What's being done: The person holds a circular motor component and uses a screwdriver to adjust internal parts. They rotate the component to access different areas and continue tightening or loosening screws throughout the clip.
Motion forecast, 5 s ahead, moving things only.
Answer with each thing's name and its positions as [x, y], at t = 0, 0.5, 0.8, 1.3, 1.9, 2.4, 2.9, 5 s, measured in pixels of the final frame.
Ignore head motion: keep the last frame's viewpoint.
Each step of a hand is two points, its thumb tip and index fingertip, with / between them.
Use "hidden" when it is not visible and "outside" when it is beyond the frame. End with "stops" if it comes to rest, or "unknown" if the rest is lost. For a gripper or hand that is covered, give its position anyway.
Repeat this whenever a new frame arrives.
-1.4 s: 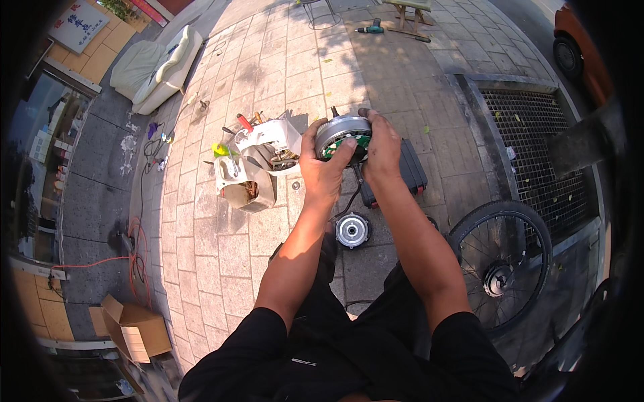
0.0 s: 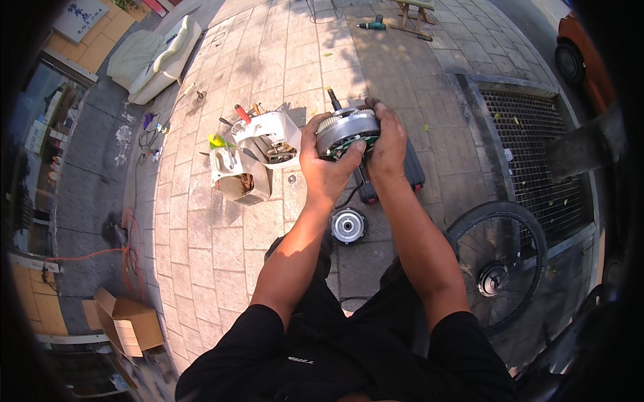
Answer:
round silver hub motor core with green circuit board: [348, 133] [350, 133] [351, 132] [360, 133] [363, 136] [364, 136] [364, 136] [359, 134]
left hand: [359, 143]/[328, 115] [365, 145]/[332, 115] [368, 145]/[331, 116] [375, 149]/[340, 119] [378, 153]/[339, 119] [381, 154]/[339, 119] [379, 152]/[339, 119] [372, 148]/[334, 116]
right hand: [383, 109]/[367, 101] [386, 106]/[369, 99] [388, 104]/[370, 99] [396, 106]/[379, 97] [400, 105]/[380, 94] [400, 103]/[381, 92] [401, 102]/[381, 93] [394, 102]/[376, 96]

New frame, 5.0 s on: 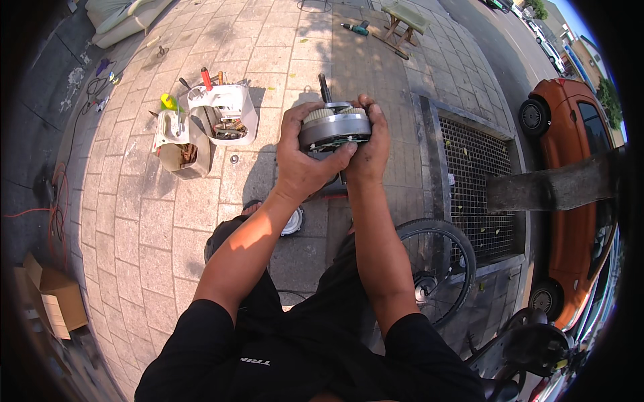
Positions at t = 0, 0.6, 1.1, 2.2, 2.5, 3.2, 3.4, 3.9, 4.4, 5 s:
round silver hub motor core with green circuit board: [335, 130] [319, 122] [307, 121] [311, 129] stops
left hand: [348, 147]/[317, 105] [301, 114]/[304, 94] [284, 104]/[307, 95] [294, 106]/[304, 106] [294, 106]/[304, 107] [294, 107]/[302, 108] [294, 106]/[302, 107] [294, 105]/[303, 107] [284, 103]/[305, 106] [275, 104]/[305, 104]
right hand: [378, 108]/[360, 98] [361, 107]/[356, 94] [336, 117]/[340, 100] [340, 113]/[327, 111] stops

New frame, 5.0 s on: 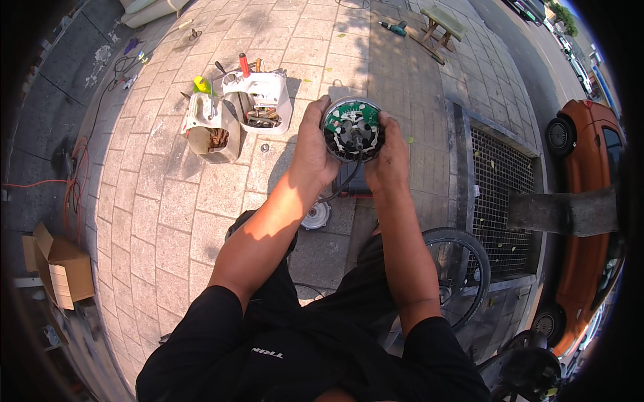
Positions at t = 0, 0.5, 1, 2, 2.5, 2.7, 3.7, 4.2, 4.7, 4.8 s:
round silver hub motor core with green circuit board: [353, 130] [353, 130] [350, 130] [349, 130] [349, 129] [348, 130] [343, 133] [328, 110] [282, 104] [278, 104]
left hand: [320, 99]/[350, 102] [319, 100]/[349, 103] [324, 100]/[345, 104] [322, 101]/[342, 104] [323, 101]/[340, 105] [322, 101]/[337, 105] [326, 95]/[349, 97] [289, 88]/[325, 84] [251, 91]/[279, 84] [248, 89]/[278, 83]
right hand: [384, 116]/[370, 114] [385, 117]/[372, 113] [380, 116]/[370, 112] [382, 115]/[367, 113] [381, 115]/[367, 113] [382, 115]/[366, 114] [382, 133]/[374, 108] [405, 124]/[397, 127] [333, 118]/[333, 122] [323, 113]/[326, 118]

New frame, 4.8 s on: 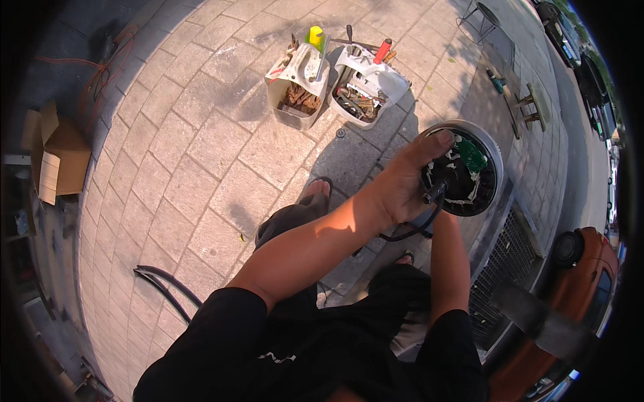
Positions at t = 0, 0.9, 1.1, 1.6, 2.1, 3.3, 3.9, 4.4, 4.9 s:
round silver hub motor core with green circuit board: [460, 168] [473, 180] [472, 184] [463, 175] [417, 137] [413, 121] [413, 99] [485, 169] [503, 195]
black-handled screwdriver: [350, 35] [350, 35] [350, 35] [350, 35] [350, 35] [370, 50] [514, 118] [512, 241] [520, 254]
left hand: [444, 130]/[463, 140] [470, 152]/[479, 137] [471, 156]/[475, 142] [460, 148]/[465, 139] [409, 116]/[412, 111] [389, 100]/[412, 88] [396, 71]/[407, 70] [489, 157]/[479, 128] [510, 188]/[499, 157]
right hand: [430, 147]/[427, 150] [379, 190]/[380, 198] [375, 192]/[375, 199] [369, 160]/[372, 161] [352, 122]/[359, 114] [359, 51]/[373, 50] [518, 133]/[519, 128] [499, 230]/[510, 227] [509, 247]/[515, 245]

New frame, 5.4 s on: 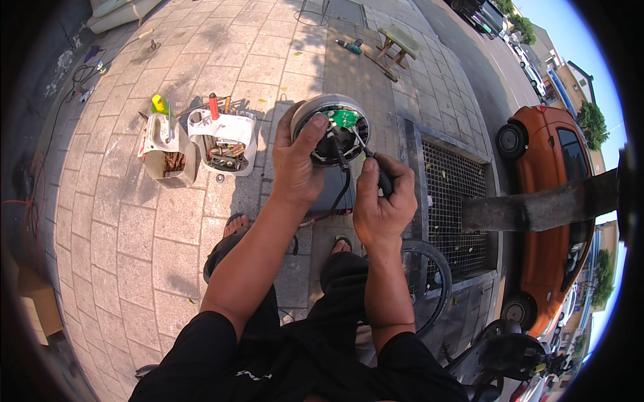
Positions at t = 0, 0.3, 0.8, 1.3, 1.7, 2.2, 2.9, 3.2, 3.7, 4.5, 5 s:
round silver hub motor core with green circuit board: [331, 130] [329, 129] [328, 126] [329, 126] [332, 127] [333, 129] [334, 132] [346, 146] [359, 157] [363, 161] [368, 164]
black-handled screwdriver: [373, 162] [370, 161] [368, 165] [366, 160] [371, 164] [381, 168] [397, 182] [419, 185] [417, 184] [413, 188] [410, 191]
left hand: [319, 117]/[311, 102] [319, 118]/[308, 102] [325, 123]/[303, 103] [332, 128]/[307, 105] [338, 132]/[312, 105] [339, 131]/[312, 106] [332, 127]/[311, 106] [336, 132]/[333, 115] [357, 147]/[351, 127] [362, 150]/[350, 127] [380, 189]/[362, 132]
right hand: [368, 163]/[378, 158] [365, 164]/[376, 159] [363, 167]/[370, 163] [375, 163]/[355, 167] [373, 165]/[359, 165] [372, 171]/[380, 151] [386, 180]/[406, 168] [398, 165]/[393, 159] [392, 159]/[386, 163] [399, 156]/[396, 152] [383, 184]/[400, 149]

